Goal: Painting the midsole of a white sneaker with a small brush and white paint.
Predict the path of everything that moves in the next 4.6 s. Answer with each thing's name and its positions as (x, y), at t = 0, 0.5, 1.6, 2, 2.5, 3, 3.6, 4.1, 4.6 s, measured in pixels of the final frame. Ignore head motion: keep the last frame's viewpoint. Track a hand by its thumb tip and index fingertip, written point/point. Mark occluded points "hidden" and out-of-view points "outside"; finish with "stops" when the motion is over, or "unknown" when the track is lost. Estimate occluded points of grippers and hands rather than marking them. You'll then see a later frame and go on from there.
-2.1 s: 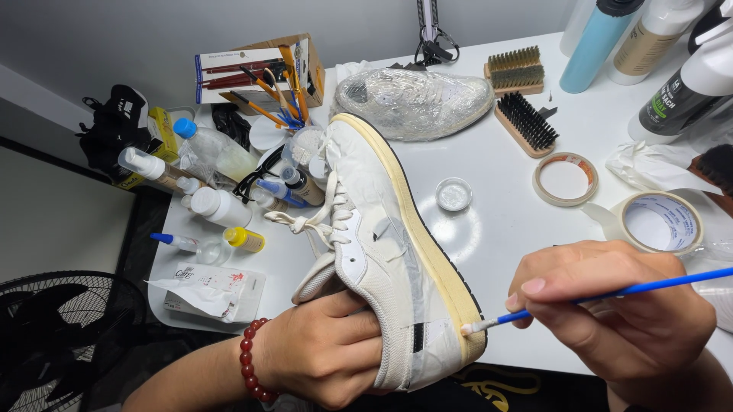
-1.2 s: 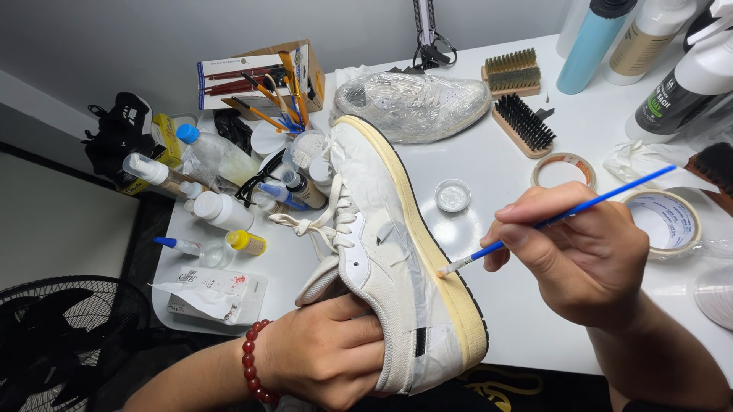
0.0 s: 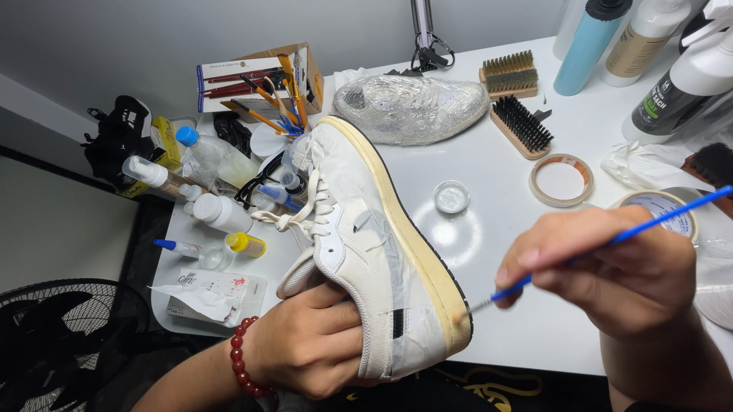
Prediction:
white sneaker with yellowed midsole: (380, 240) (381, 237) (325, 210) (325, 216) (349, 220) (366, 224) (367, 231) (378, 236) (388, 244)
small blue paintbrush: (596, 248) (558, 245) (467, 165) (491, 141) (564, 206) (547, 230) (569, 222) (545, 196) (533, 197)
left hand: (349, 366)/(369, 340) (347, 366)/(365, 340) (365, 306)/(347, 282) (363, 316)/(347, 289) (372, 322)/(355, 298) (364, 334)/(370, 309) (364, 340)/(374, 312) (349, 352)/(363, 333) (355, 367)/(360, 353)
right hand: (545, 253)/(537, 230) (527, 272)/(515, 259) (458, 173)/(457, 169) (486, 133)/(483, 140) (561, 198)/(548, 189) (507, 246)/(503, 228) (522, 239)/(515, 221) (507, 214)/(501, 201) (498, 217)/(492, 204)

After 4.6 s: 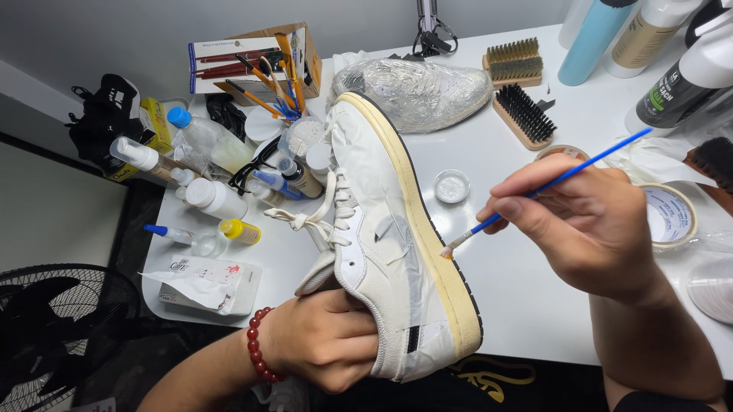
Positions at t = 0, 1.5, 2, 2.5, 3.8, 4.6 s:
white sneaker with yellowed midsole: (393, 235) (387, 233) (400, 236) (403, 236) (391, 223) (400, 216)
small blue paintbrush: (546, 189) (597, 295) (587, 329) (591, 323) (562, 355) (597, 274)
left hand: (359, 358)/(364, 344) (357, 353)/(353, 345) (366, 363)/(375, 349) (371, 355)/(377, 342) (395, 336)/(399, 296) (413, 316)/(409, 270)
right hand: (510, 208)/(504, 195) (519, 293)/(523, 271) (516, 321)/(514, 296) (525, 338)/(523, 314) (547, 374)/(535, 338) (591, 261)/(601, 247)

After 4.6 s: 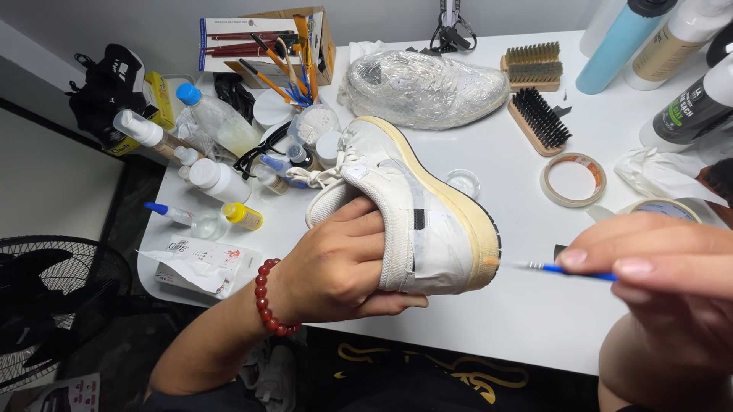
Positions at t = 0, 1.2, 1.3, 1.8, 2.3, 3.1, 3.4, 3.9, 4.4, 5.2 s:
white sneaker with yellowed midsole: (412, 206) (407, 202) (408, 202) (405, 200) (398, 180) (433, 130) (415, 129) (402, 118) (367, 137) (423, 191)
small blue paintbrush: (619, 278) (620, 269) (621, 242) (625, 204) (623, 201) (485, 231) (481, 225) (479, 237) (682, 224) (534, 192)
left hand: (420, 310)/(419, 262) (418, 305)/(406, 266) (420, 309)/(413, 271) (375, 305)/(400, 288) (413, 297)/(410, 264) (433, 273)/(439, 216) (440, 219)/(440, 206) (464, 193)/(466, 177) (355, 226)/(358, 189) (411, 272)/(423, 234)
right hand: (612, 264)/(627, 250) (562, 255)/(572, 244) (573, 228)/(583, 218) (557, 211)/(557, 197) (588, 184)/(570, 176) (458, 205)/(471, 180) (456, 200)/(462, 173) (453, 206)/(455, 182) (708, 206)/(600, 175) (512, 199)/(515, 195)

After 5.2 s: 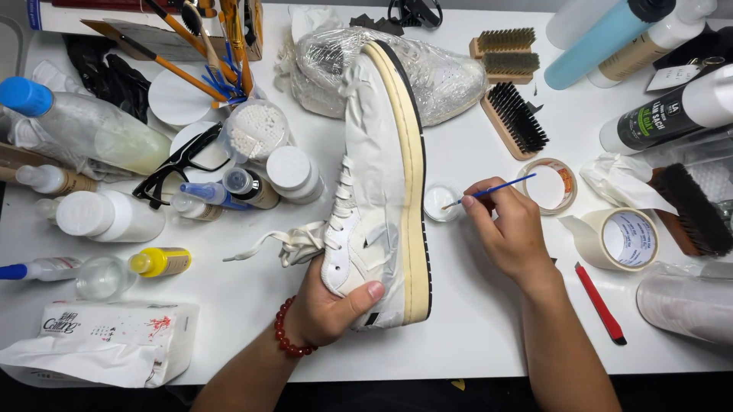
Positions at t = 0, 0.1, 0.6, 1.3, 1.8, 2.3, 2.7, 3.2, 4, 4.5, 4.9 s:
white sneaker with yellowed midsole: (381, 195) (388, 193) (381, 185) (382, 200) (368, 195) (371, 199) (372, 208) (355, 213) (359, 217) (366, 214) (371, 210)
small blue paintbrush: (489, 190) (490, 187) (513, 172) (562, 214) (499, 252) (511, 262) (508, 245) (502, 302) (517, 305) (514, 264) (515, 282)
left hand: (373, 289)/(382, 243) (379, 288)/(392, 246) (375, 280)/(386, 239) (369, 283)/(386, 238) (362, 283)/(377, 229) (363, 284)/(378, 231) (364, 284)/(377, 228) (351, 272)/(362, 218) (352, 254)/(364, 206) (359, 264)/(373, 213) (367, 268)/(382, 222)
right hand: (468, 197)/(471, 192) (469, 194)/(471, 191) (481, 178)/(481, 176) (529, 224)/(526, 218) (458, 277)/(457, 272) (465, 285)/(458, 277) (471, 272)/(463, 265) (471, 314)/(459, 302) (475, 325)/(462, 311) (463, 290)/(455, 283) (458, 294)/(448, 288)

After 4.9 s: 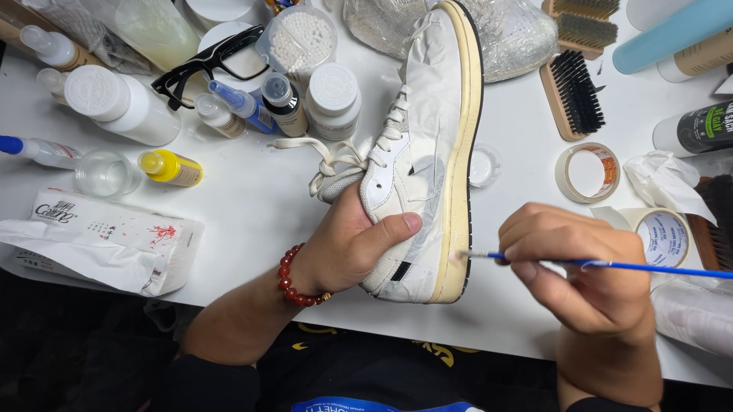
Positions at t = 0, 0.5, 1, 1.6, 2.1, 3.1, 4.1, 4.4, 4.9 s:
white sneaker with yellowed midsole: (426, 158) (419, 156) (422, 162) (433, 167) (435, 164) (459, 105) (453, 139) (456, 147) (457, 157)
small blue paintbrush: (599, 264) (600, 258) (601, 262) (606, 237) (612, 245) (576, 363) (529, 374) (621, 354) (638, 329)
left hand: (413, 222)/(430, 175) (406, 215)/(420, 163) (404, 215)/(422, 165) (407, 227)/(430, 178) (409, 231)/(431, 182) (464, 180)/(473, 136) (454, 163)/(474, 135) (457, 169)/(482, 138) (458, 175)/(482, 141)
right hand: (518, 266)/(514, 258) (528, 273)/(524, 261) (520, 258)/(520, 250) (544, 243)/(541, 236) (540, 225)/(541, 213) (533, 319)/(554, 319) (500, 346)/(517, 350) (559, 310)/(568, 299) (580, 322)/(583, 298)

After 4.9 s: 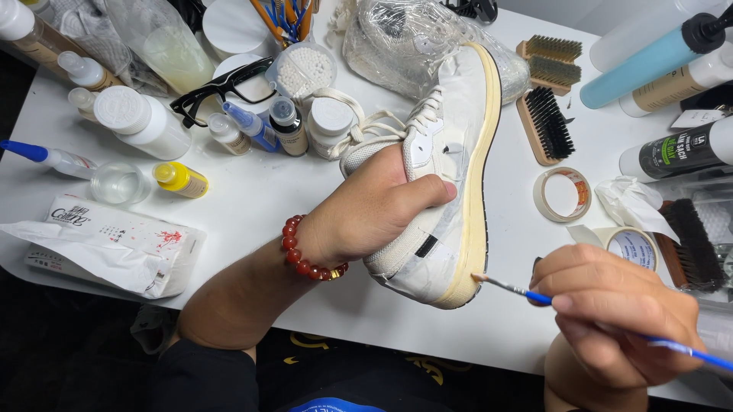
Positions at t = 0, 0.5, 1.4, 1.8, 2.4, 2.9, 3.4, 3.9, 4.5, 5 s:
white sneaker with yellowed midsole: (447, 174) (444, 171) (444, 162) (458, 165) (473, 178) (487, 177) (491, 183) (496, 184) stops
small blue paintbrush: (607, 323) (526, 371) (606, 338) (632, 322) (652, 318) (669, 285) (685, 327) (680, 327) (698, 309) (695, 305)
left hand: (448, 189)/(469, 161) (448, 183)/(467, 160) (455, 200)/(467, 175) (464, 223)/(468, 186) (482, 261)/(478, 223) (485, 272)/(485, 238) (484, 272)/(485, 238) (484, 277)/(490, 238) (486, 280)/(492, 236) (479, 279)/(488, 233)
right hand: (558, 320)/(559, 296) (497, 343)/(523, 344) (525, 314)/(541, 299) (550, 294)/(568, 279) (571, 299)/(580, 286) (581, 259)/(595, 252) (587, 284)/(614, 272) (583, 284)/(607, 268) (615, 257)/(640, 244) (603, 260)/(632, 248)

